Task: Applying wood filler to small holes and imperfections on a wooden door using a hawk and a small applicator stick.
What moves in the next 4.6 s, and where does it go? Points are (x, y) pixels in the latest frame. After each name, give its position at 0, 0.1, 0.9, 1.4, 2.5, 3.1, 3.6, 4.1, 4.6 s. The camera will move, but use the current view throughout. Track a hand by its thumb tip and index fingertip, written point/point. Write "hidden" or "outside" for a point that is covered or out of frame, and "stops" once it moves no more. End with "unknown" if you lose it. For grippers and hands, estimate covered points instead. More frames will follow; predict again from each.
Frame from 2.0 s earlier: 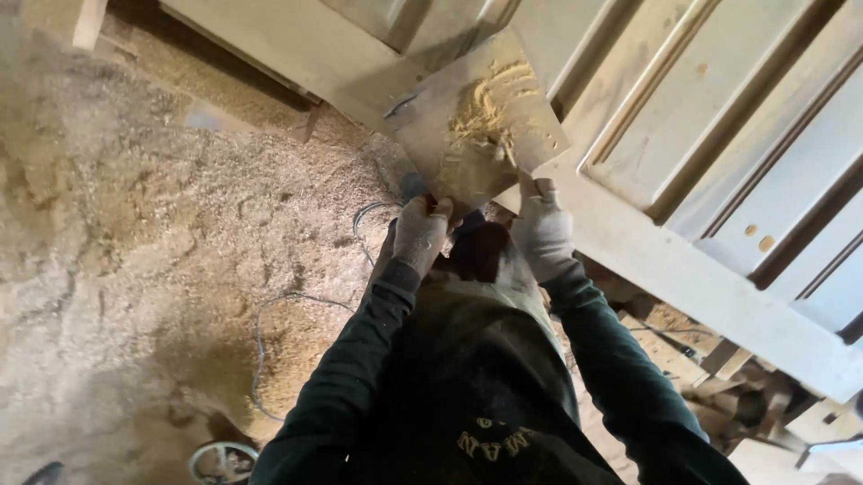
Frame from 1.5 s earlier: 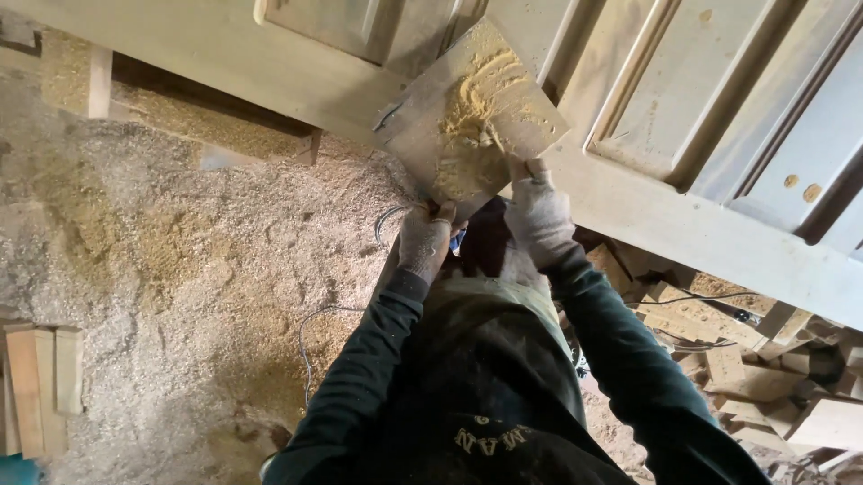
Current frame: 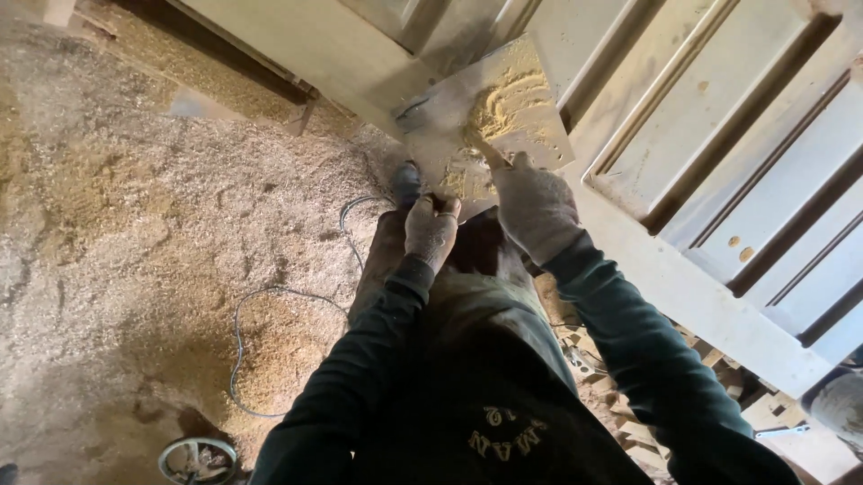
square hawk board with wood filler: (484, 128) (486, 127) (492, 130) (492, 130) (494, 132) (496, 132) (495, 127) (494, 130) (510, 132)
small wooden applicator stick: (496, 160) (502, 169) (478, 169) (503, 157) (515, 199) (520, 197) (527, 192) (539, 198) (495, 220)
left hand: (458, 196)/(449, 201) (458, 197)/(448, 202) (453, 195)/(445, 196) (457, 196)/(447, 200) (455, 195)/(444, 200) (461, 195)/(454, 201) (456, 196)/(449, 200) (462, 195)/(453, 197) (473, 202)/(471, 211)
right hand: (513, 191)/(491, 174) (521, 199)/(500, 190) (497, 192)/(477, 178) (516, 185)/(500, 162) (525, 238)/(508, 192) (530, 227)/(518, 196) (539, 218)/(525, 194) (555, 225)/(531, 192) (507, 261)/(502, 210)

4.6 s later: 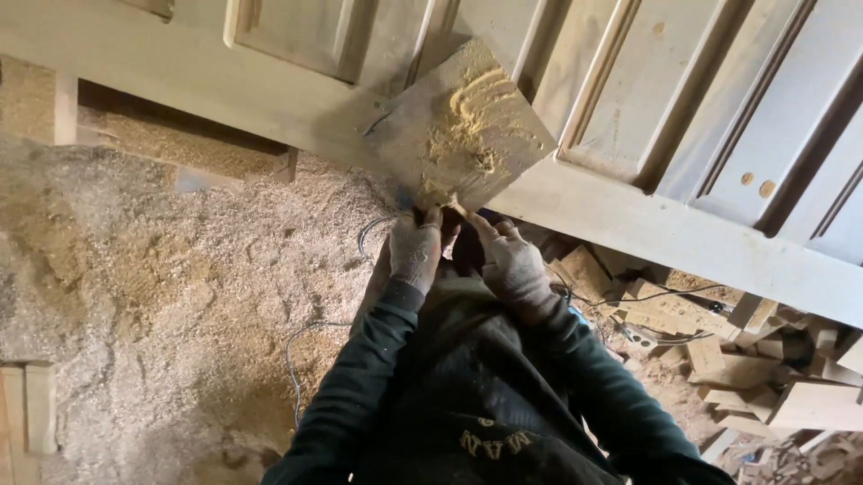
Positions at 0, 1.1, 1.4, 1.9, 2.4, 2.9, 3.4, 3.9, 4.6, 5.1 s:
small wooden applicator stick: (471, 218) (515, 194) (470, 196) (461, 180) (452, 161) (433, 143) (487, 158) (498, 174) (478, 151) (465, 162)
left hand: (441, 207)/(444, 215) (430, 201)/(423, 203) (435, 202)/(428, 205) (430, 192)/(425, 195) stops
right hand: (493, 256)/(474, 208) (522, 240)/(504, 193) (494, 239)/(486, 221) (477, 205)/(462, 180) (473, 188)/(472, 189) (460, 167)/(449, 155) (507, 188)/(479, 159) (514, 216)/(485, 172) (501, 195)/(485, 174) (490, 192)/(463, 165)

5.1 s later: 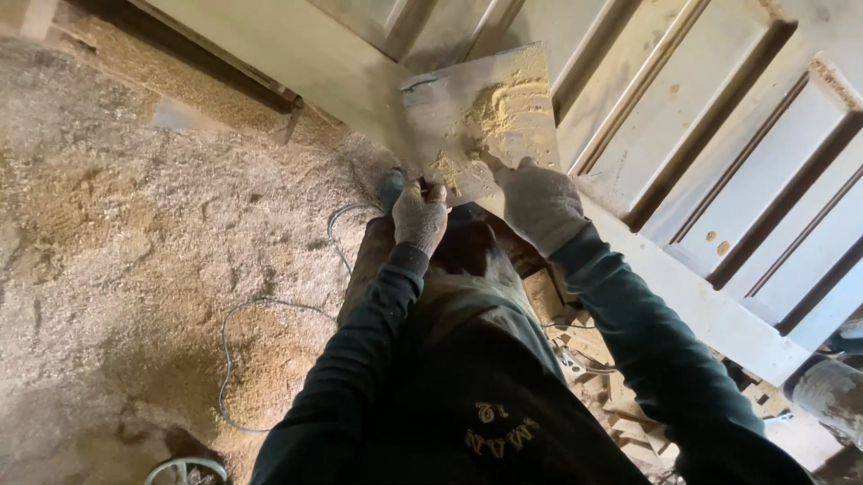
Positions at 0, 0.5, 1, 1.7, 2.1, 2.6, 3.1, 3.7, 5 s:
small wooden applicator stick: (495, 166) (502, 162) (518, 155) (507, 164) (512, 195) (498, 185) (506, 169) (476, 159) (525, 170)
right hand: (515, 199)/(490, 169) (516, 189)/(500, 169) (532, 183)/(514, 164) (512, 187)/(490, 152) (523, 239)/(507, 190) (518, 219)/(501, 204) (516, 213)/(502, 182) (493, 188)/(470, 166) (532, 199)/(512, 169)

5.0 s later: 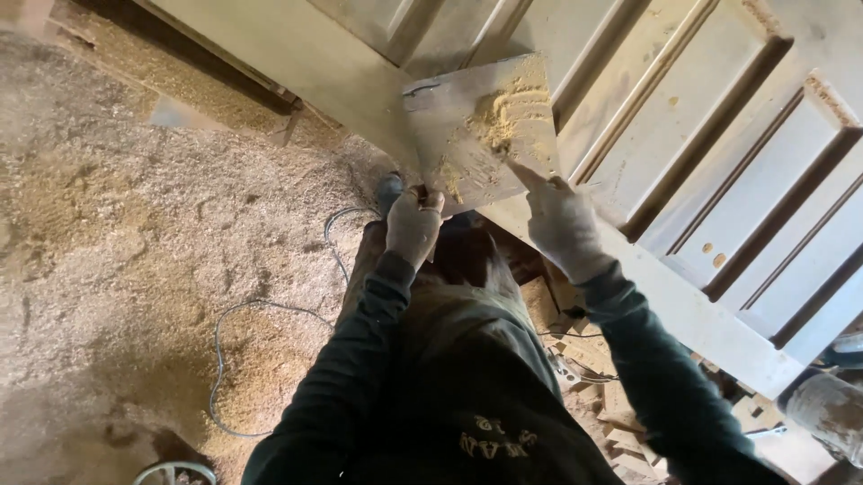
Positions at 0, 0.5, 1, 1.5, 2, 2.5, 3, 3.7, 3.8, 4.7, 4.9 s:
square hawk board with wood filler: (481, 133) (503, 135) (503, 136) (500, 135) (492, 138) (490, 134) (490, 137) (492, 130) (492, 131) (488, 136) (488, 136)
small wooden applicator stick: (527, 176) (508, 212) (522, 181) (507, 194) (508, 182) (509, 181) (524, 187) (531, 191) (522, 186) (690, 384) (737, 429)
left hand: (439, 193)/(435, 194) (463, 204)/(449, 211) (466, 206)/(447, 201) (463, 209)/(444, 204) (456, 205)/(440, 206) (455, 204)/(439, 200) (455, 203)/(441, 199) (454, 202)/(443, 202) (452, 202)/(441, 204) (624, 312)/(605, 298) (694, 370)/(718, 342)
right hand: (534, 206)/(514, 175) (515, 239)/(506, 200) (512, 225)/(521, 208) (505, 234)/(506, 190) (521, 202)/(510, 175) (523, 219)/(513, 211) (529, 210)/(517, 185) (526, 237)/(522, 182) (523, 222)/(516, 179) (694, 386)/(703, 364) (733, 438)/(741, 426)

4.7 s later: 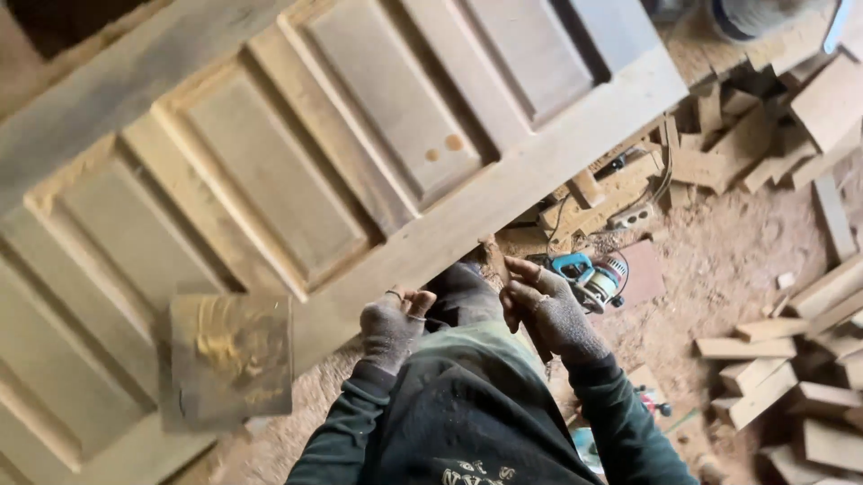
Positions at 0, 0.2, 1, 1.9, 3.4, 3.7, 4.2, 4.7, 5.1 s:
small wooden applicator stick: (512, 288) (630, 216) (717, 137) (676, 60) (672, 67) (672, 52) (678, 52) (675, 48) (693, 76)
left hand: (432, 298)/(416, 303) (543, 231)/(529, 184) (632, 41)/outside outside stops
right hand: (514, 288)/(504, 259) (634, 231)/(633, 205) (706, 147)/(719, 123) (682, 85)/(677, 55) (658, 94)/(672, 63) (677, 83)/(673, 48) (672, 82)/(676, 52) (680, 77)/(677, 48) (695, 100)/(689, 67)

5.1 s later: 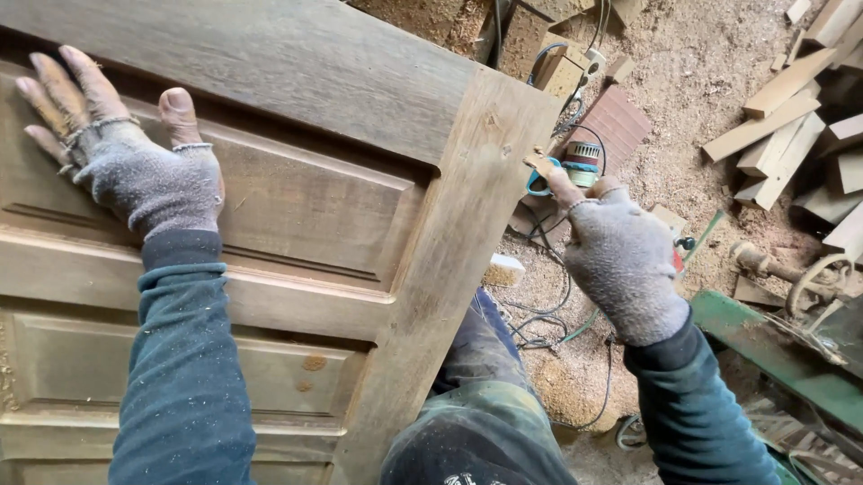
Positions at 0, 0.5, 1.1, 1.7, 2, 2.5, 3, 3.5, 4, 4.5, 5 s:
small wooden applicator stick: (553, 175) (542, 175) (544, 180) (564, 169) (551, 169) (547, 215) (502, 178) (501, 177) (499, 168) (512, 177) (482, 159)
right hand: (569, 222)/(541, 160) (552, 216)/(530, 165) (570, 217)/(540, 173) (585, 203)/(543, 160) (561, 198)/(536, 164) (556, 217)/(524, 191) (516, 202)/(492, 161) (513, 226)/(492, 165) (528, 196)/(486, 154) (520, 204)/(498, 166) (508, 223)/(478, 151)

